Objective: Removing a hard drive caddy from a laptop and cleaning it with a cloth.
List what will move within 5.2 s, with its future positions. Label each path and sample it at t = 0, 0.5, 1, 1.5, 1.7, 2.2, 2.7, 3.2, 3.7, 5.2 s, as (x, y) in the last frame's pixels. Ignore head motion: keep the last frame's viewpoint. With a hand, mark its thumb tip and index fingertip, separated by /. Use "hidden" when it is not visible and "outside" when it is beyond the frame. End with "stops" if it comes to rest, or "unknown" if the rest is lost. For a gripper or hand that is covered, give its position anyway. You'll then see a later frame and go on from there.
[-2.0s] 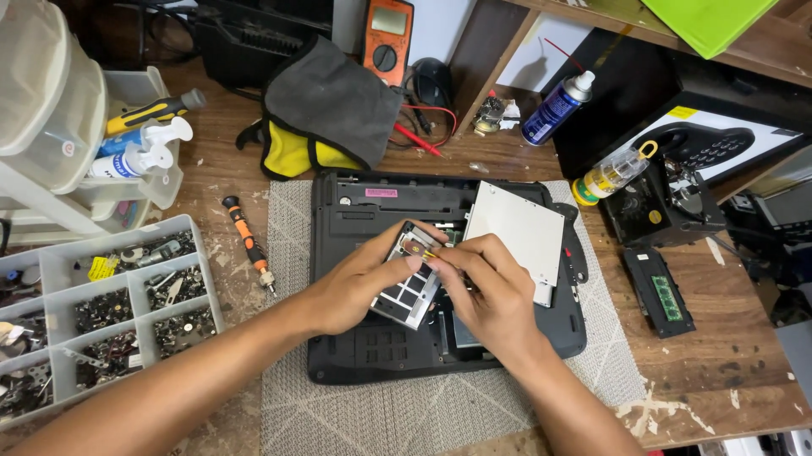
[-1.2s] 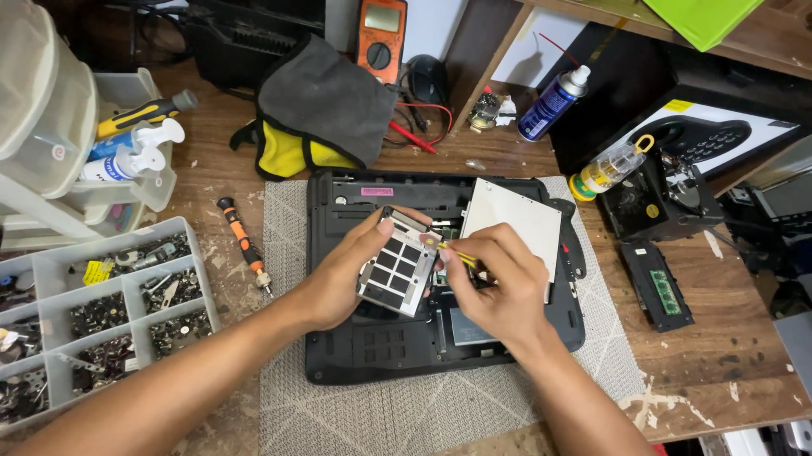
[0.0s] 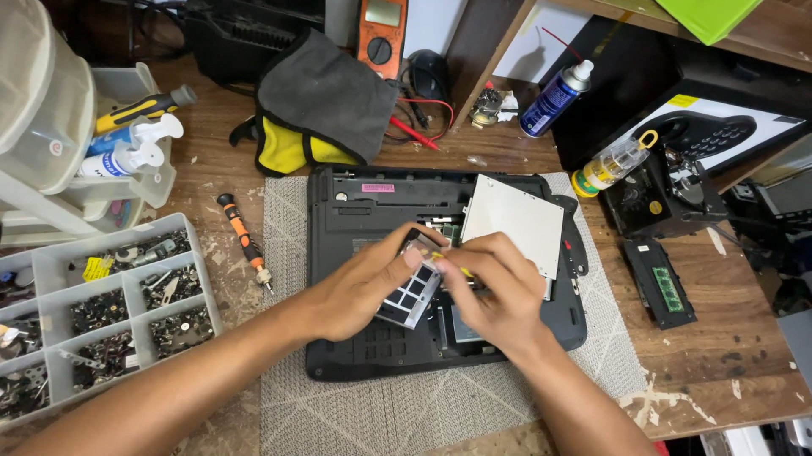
black and silver hard drive caddy cover: (410, 279) (405, 277) (397, 261) (398, 260) (395, 255) (400, 254) (386, 239) (385, 239) (387, 239) (395, 251)
small yellow-handled brush: (464, 271) (467, 268) (467, 262) (471, 259) (472, 255) (462, 275) (448, 288) (440, 289) (429, 293) (449, 277)
left hand: (406, 243)/(445, 245) (397, 231)/(438, 238) (379, 213)/(432, 218) (382, 217)/(431, 217) (377, 215)/(428, 209) (399, 229)/(426, 207) (375, 209)/(397, 188) (370, 204)/(399, 185) (365, 204)/(397, 193) (377, 209)/(419, 205)
right hand: (441, 257)/(437, 257) (435, 246)/(434, 251) (441, 245)/(441, 251) (442, 239)/(444, 244) (446, 237)/(447, 243) (442, 246)/(445, 258) (423, 269)/(431, 280) (427, 284)/(431, 294) (416, 291)/(414, 298) (425, 269)/(430, 277)

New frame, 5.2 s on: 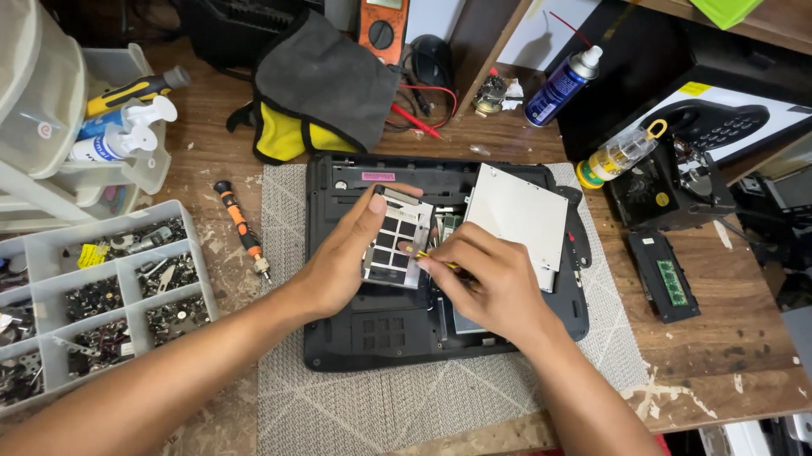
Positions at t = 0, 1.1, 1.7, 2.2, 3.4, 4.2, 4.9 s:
black and silver hard drive caddy cover: (396, 239) (389, 231) (397, 233) (408, 248) (405, 258) (407, 262) (401, 251)
small yellow-handled brush: (450, 266) (441, 288) (427, 280) (416, 283) (423, 264) (439, 248) (445, 250)
left hand: (377, 196)/(421, 193) (355, 178)/(416, 185) (393, 216)/(414, 182) (397, 208)/(439, 206) (398, 213)/(447, 216) (391, 212)/(441, 213) (385, 209)/(435, 210)
right hand: (426, 258)/(431, 266) (420, 283)/(421, 292) (412, 278)/(416, 287) (406, 282)/(403, 287) (414, 260)/(415, 267) (428, 243)/(428, 244) (430, 243)/(432, 251)

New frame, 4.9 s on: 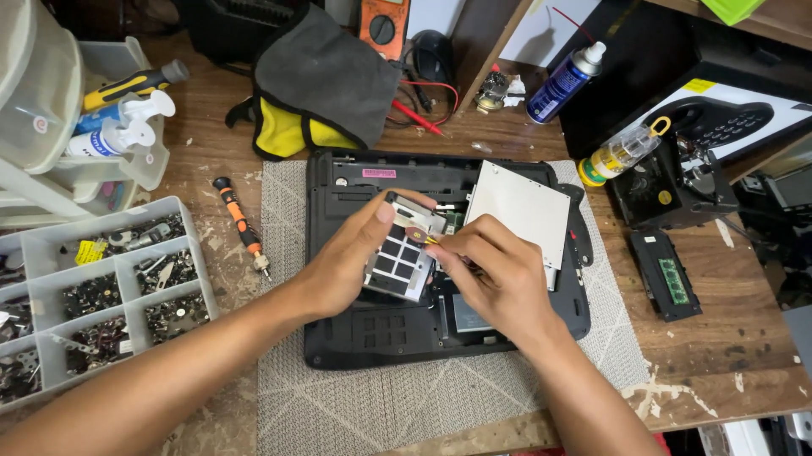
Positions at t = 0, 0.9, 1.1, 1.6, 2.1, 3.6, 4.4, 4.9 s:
black and silver hard drive caddy cover: (402, 250) (393, 235) (390, 232) (387, 228) (394, 235) (406, 243) (393, 235) (394, 236)
small yellow-handled brush: (447, 248) (445, 266) (436, 273) (433, 274) (418, 283) (404, 282) (425, 272) (445, 277)
left hand: (387, 207)/(436, 208) (362, 188)/(415, 187) (358, 183)/(408, 182) (351, 179)/(403, 176) (366, 184)/(414, 181) (376, 213)/(437, 217) (354, 172)/(424, 187) (352, 173)/(425, 187)
right hand: (431, 241)/(433, 250) (421, 261)/(423, 267) (423, 271)/(425, 277) (423, 272)/(422, 281) (412, 283)/(412, 291) (398, 281)/(400, 286) (421, 273)/(425, 281) (429, 272)/(432, 280)

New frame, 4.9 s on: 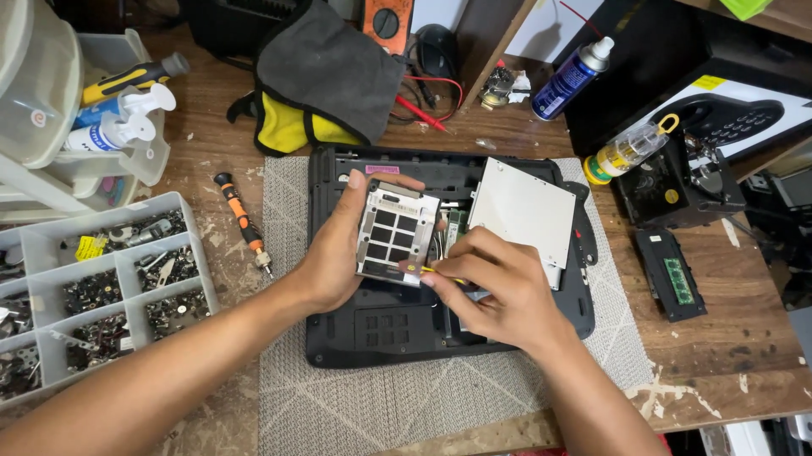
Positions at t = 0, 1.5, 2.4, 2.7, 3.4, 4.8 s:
black and silver hard drive caddy cover: (397, 234) (402, 245) (404, 239) (396, 235) (415, 249) (404, 250)
small yellow-handled brush: (449, 276) (459, 263) (419, 278) (449, 277) (417, 279) (459, 264)
left hand: (356, 169)/(429, 185) (374, 184)/(434, 201) (380, 193)/(437, 197) (368, 176)/(433, 189) (409, 217)/(449, 217) (393, 198)/(440, 214)
right hand: (432, 271)/(436, 279) (440, 251)/(444, 259) (416, 278)/(420, 286) (427, 273)/(434, 277) (414, 279)/(420, 284) (440, 259)/(447, 269)

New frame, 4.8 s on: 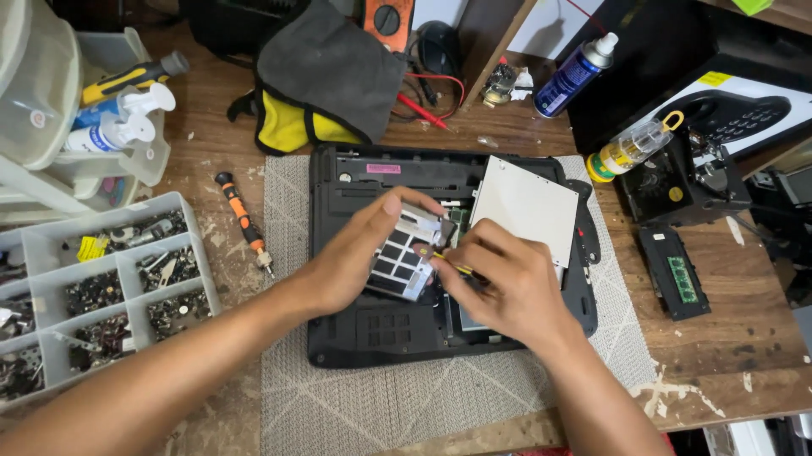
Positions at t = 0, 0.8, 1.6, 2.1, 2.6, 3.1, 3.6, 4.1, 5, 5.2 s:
black and silver hard drive caddy cover: (403, 252) (409, 268) (401, 249) (405, 229) (372, 221) (368, 221) (384, 224) (377, 218) (380, 169) (386, 184)
small yellow-handled brush: (459, 266) (434, 265) (488, 252) (476, 220) (476, 249) (511, 196) (587, 208) stops
left hand: (392, 200)/(440, 215) (409, 217)/(456, 232) (394, 200)/(427, 198) (414, 207)/(408, 181) (358, 193)/(399, 174) (357, 186)/(420, 185) (372, 187)/(419, 185) (365, 183)/(412, 177) (378, 127)/(420, 126) (382, 145)/(428, 140)
right hand: (440, 260)/(447, 271) (429, 264)/(432, 271) (461, 234)/(467, 244) (480, 216)/(475, 225) (451, 235)/(456, 235) (508, 202)/(500, 187) (735, 218)/outside (754, 206)/outside (689, 14)/outside outside

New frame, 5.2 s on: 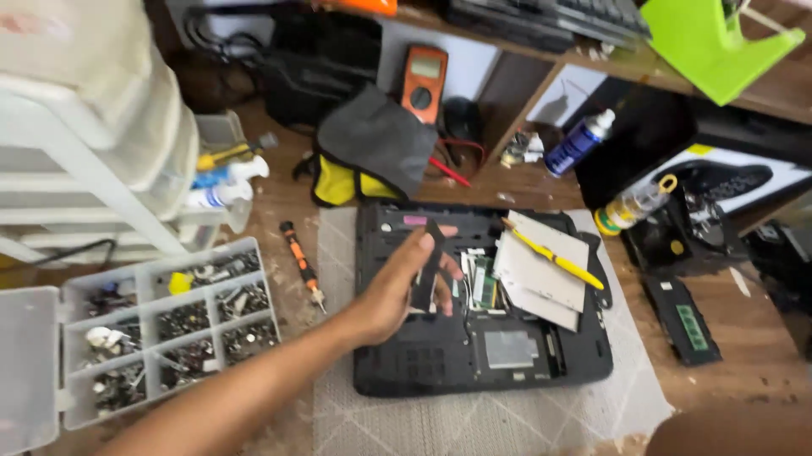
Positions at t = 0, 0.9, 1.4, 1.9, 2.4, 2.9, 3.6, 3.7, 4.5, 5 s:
black and silver hard drive caddy cover: (428, 266) (425, 292) (433, 292) (430, 306) (444, 298) (444, 279) (425, 289) (425, 286) (420, 282) (417, 278)
gray and yellow cloth: (372, 148) (411, 150) (561, 231) (477, 293) (494, 298) (503, 291) (497, 308) (496, 306) (488, 308) (475, 315)
left hand: (426, 240)/(455, 232) (414, 265)/(452, 257) (417, 266)/(449, 242) (426, 274)/(447, 238) (447, 286)/(475, 268) (433, 293)/(440, 243) (418, 270)/(424, 265) (422, 270)/(428, 265) (416, 262)/(425, 268) (405, 255)/(416, 256)
right hand: (603, 147)/(644, 133) (453, 108)/(461, 110) (590, 189)/(610, 169) (450, 290)/(440, 273) (473, 268)/(462, 255) (489, 253)/(479, 239) (464, 280)/(452, 269) (475, 281)/(463, 273) (482, 268)/(472, 256) (459, 283)/(448, 266)

